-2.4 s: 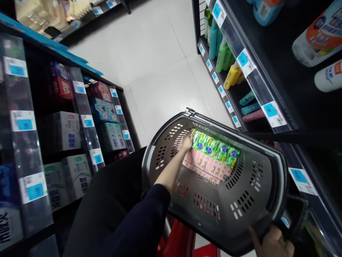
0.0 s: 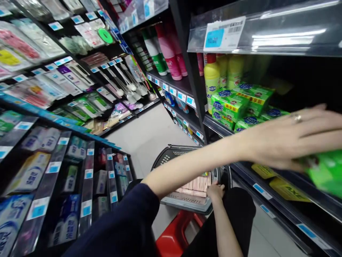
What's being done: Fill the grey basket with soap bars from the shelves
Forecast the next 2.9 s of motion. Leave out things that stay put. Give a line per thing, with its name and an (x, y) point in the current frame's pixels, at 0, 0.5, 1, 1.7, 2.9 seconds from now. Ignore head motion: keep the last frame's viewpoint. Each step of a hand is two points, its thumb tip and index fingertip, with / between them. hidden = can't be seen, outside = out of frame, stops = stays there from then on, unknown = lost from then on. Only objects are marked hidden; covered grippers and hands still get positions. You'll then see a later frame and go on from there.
green soap pack: hidden hidden hidden outside (192, 188)
right hand: (211, 187)/(214, 184) (210, 189)/(217, 187) (212, 191)/(220, 188) (213, 192)/(222, 188) (210, 191)/(218, 188)

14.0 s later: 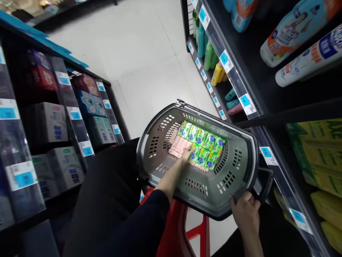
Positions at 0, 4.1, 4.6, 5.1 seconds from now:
grey shopping basket: (197, 158) (199, 165) (208, 162) (203, 160)
right hand: (234, 195)/(244, 198) (231, 193)/(238, 192) (234, 195)/(242, 196) (232, 195)/(244, 197)

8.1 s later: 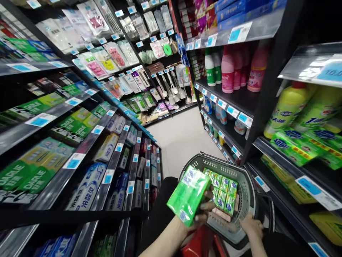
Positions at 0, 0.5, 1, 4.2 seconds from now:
green soap pack: (189, 195) (196, 181) hidden hidden
left hand: (199, 185)/(209, 188) (197, 171)/(198, 179) unknown
right hand: (244, 216)/(249, 218) (244, 219)/(251, 219) (248, 226)/(255, 227) unknown

